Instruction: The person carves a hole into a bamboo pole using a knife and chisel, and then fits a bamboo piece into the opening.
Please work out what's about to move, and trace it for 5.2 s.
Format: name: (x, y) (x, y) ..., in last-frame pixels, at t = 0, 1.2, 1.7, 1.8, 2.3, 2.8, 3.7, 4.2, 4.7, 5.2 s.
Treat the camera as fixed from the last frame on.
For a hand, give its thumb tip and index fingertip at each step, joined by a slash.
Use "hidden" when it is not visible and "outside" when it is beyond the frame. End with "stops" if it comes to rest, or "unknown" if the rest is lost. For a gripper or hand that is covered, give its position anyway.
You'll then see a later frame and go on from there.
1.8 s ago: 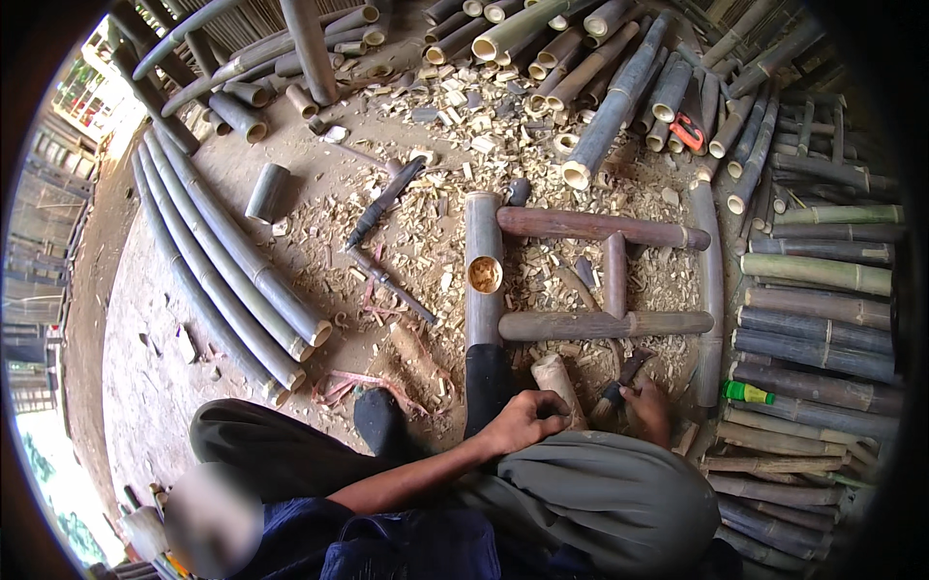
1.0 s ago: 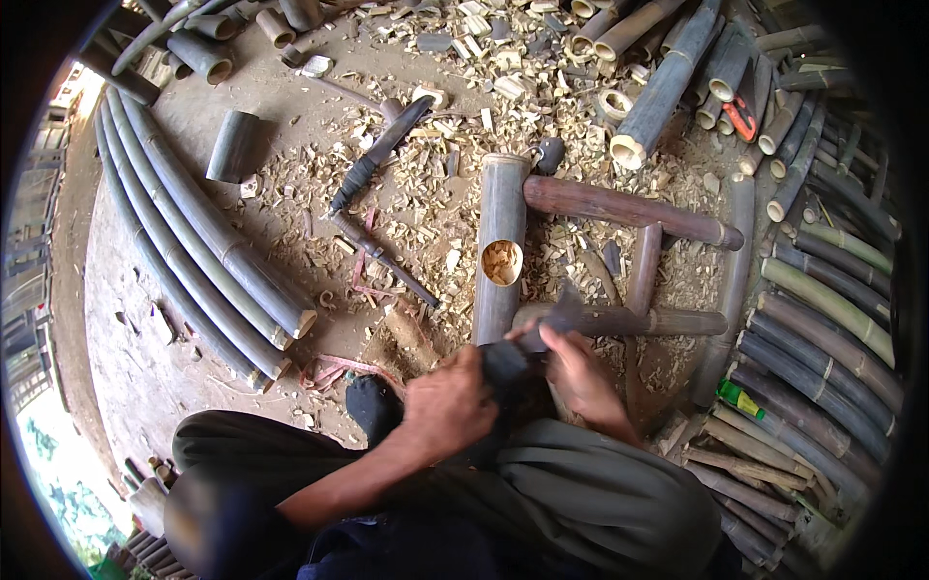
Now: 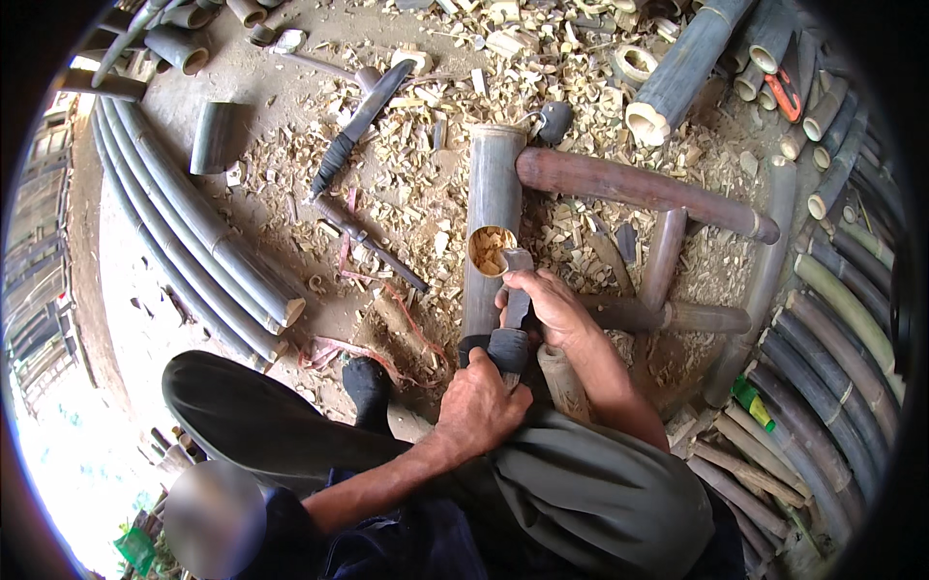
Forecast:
curved knife with wrapped wooden handle: (511, 331) (504, 277) (494, 332) (527, 319) (521, 229) (497, 243) (534, 245) (598, 207) (556, 337) (558, 301)
left hand: (511, 386)/(473, 365) (459, 297)/(450, 281) (469, 389)/(466, 369) (520, 400)/(538, 370) (573, 239)/(602, 159) (562, 271)/(560, 162) (565, 302)/(627, 243) (557, 253)/(537, 163) (549, 337)/(596, 258) (445, 168)/(423, 139)
right hand: (508, 276)/(499, 286) (502, 243)/(487, 240) (498, 305)/(478, 309) (523, 316)/(514, 312) (588, 224)/(601, 206) (554, 247)/(552, 228) (565, 268)/(576, 244) (537, 234)/(546, 231) (526, 321)/(523, 282) (549, 319)/(546, 288)

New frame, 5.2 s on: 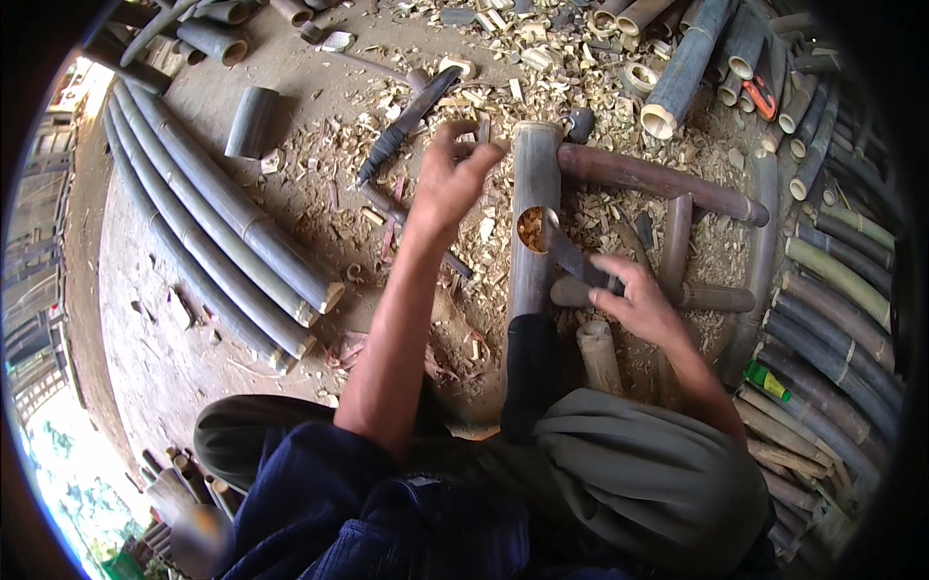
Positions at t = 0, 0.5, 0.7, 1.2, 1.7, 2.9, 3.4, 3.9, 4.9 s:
curved knife with wrapped wooden handle: (598, 277) (585, 228) (581, 225) (573, 212) (598, 307) (578, 300) (576, 313) (582, 297) (666, 374)
left hand: (512, 147)/(480, 130) (527, 194)/(485, 184) (520, 194)/(485, 187) (508, 204)/(491, 196) (548, 274)/(514, 256) (542, 257)/(514, 256) (550, 259)/(513, 256) (570, 249)/(499, 249) (376, 159)/(366, 169)
right hand: (593, 292)/(586, 268) (600, 234)/(588, 211) (599, 229)/(586, 207) (591, 207)/(583, 203) (593, 276)/(575, 284) (571, 274)/(555, 282) (575, 290)/(556, 288) (587, 282)/(573, 275) (618, 381)/(651, 357)

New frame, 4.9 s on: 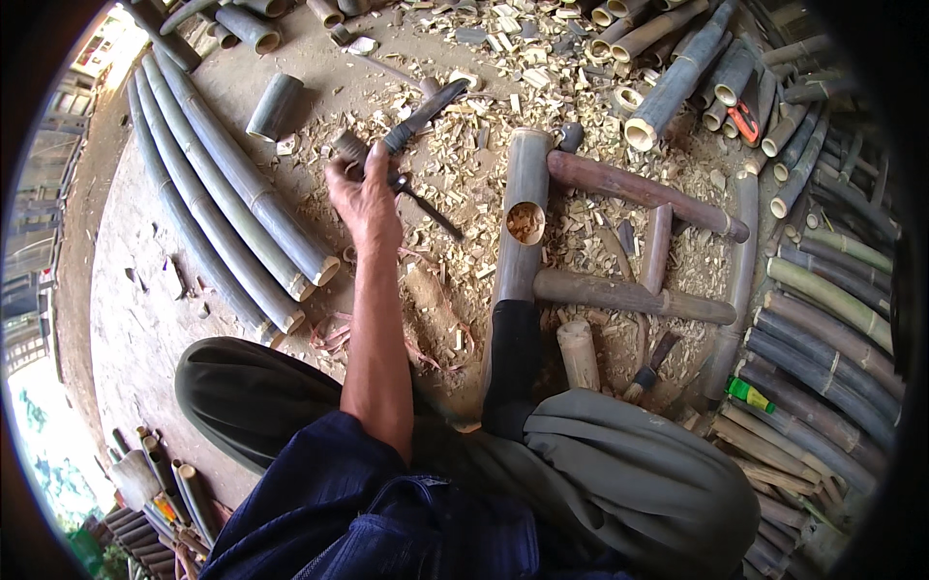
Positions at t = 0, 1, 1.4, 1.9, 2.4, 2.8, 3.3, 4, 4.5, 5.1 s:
metal chisel: (396, 184) (470, 195) hidden hidden hidden (483, 211) (503, 222) (533, 237) (497, 217) (513, 223)
pale wooden log mallet: (579, 357) (500, 128) (440, 154) (467, 194) (509, 183) (502, 144) (480, 181) (509, 184) (510, 152) (495, 172)
left hand: (380, 145)/(369, 156) (466, 158)/(471, 158) (474, 168)/(468, 153) (489, 182)/(486, 170) (517, 180)/(509, 167) (505, 181)/(514, 192) (477, 176)/(487, 169) (534, 195)/(528, 179) (507, 191)/(514, 210) (503, 182)/(500, 172)
right hand: (597, 387)/(631, 364) (598, 221)/(559, 84) (548, 210)/(447, 105) (563, 224)/(446, 158) (587, 232)/(520, 142) (583, 206)/(528, 102) (552, 198)/(463, 131) (587, 238)/(526, 141) (590, 221)/(539, 112) (585, 219)/(509, 129)

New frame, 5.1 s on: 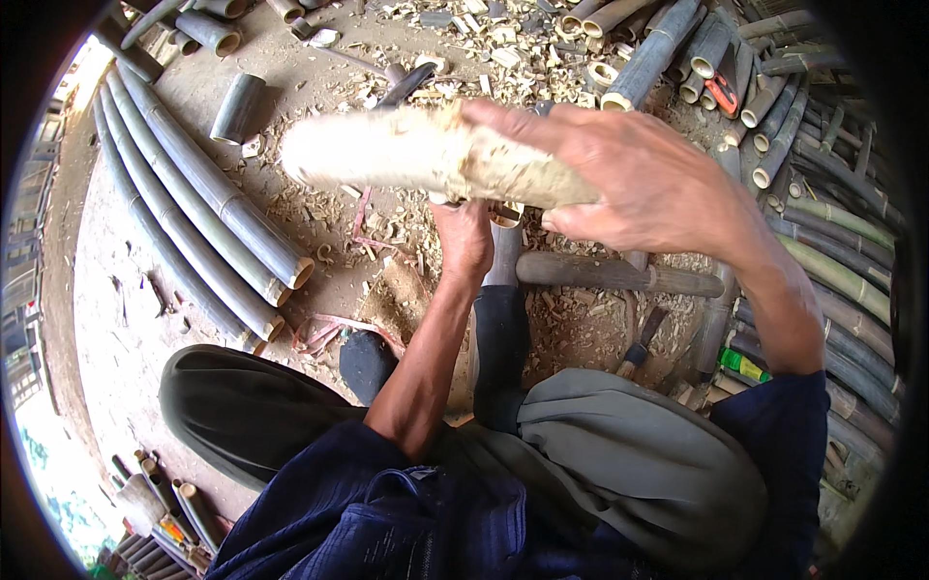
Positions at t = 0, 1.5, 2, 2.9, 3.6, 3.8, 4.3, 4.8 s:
metal chisel: (493, 209) (499, 207) (511, 207) hidden (474, 174) (477, 178) hidden hidden
pale wooden log mallet: (472, 157) (447, 155) (494, 153) (471, 169) (508, 125) (503, 131) (462, 154) (456, 151)
left hand: (481, 166)/(477, 156) (483, 167)/(483, 158) (502, 162)/(491, 149) (479, 160)/(472, 145) (483, 148)/(479, 146) (496, 152)/(481, 128) (475, 155)/(475, 140) (476, 157)/(482, 143)
right hand: (571, 202)/(486, 110) (535, 193)/(450, 111) (583, 212)/(507, 115) (562, 212)/(473, 138) (610, 212)/(547, 96) (604, 216)/(538, 102) (569, 236)/(503, 121) (567, 223)/(491, 122)

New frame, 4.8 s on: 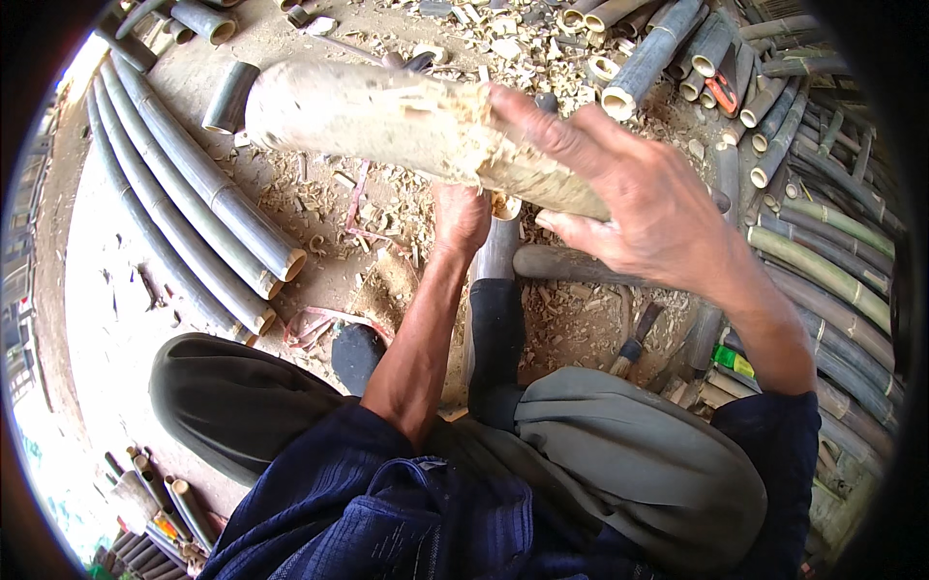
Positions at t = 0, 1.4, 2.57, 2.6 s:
metal chisel: hidden (569, 170) (555, 245) (558, 244)
pale wooden log mallet: (462, 139) (697, 256) (671, 250) (675, 255)
left hand: (477, 147)/(483, 133) (616, 199)/(603, 192) (589, 268)/(587, 252) (589, 263)/(586, 249)
right hand: (571, 215)/(499, 110) (661, 282)/(694, 258) (641, 310)/(699, 257) (643, 317)/(698, 266)

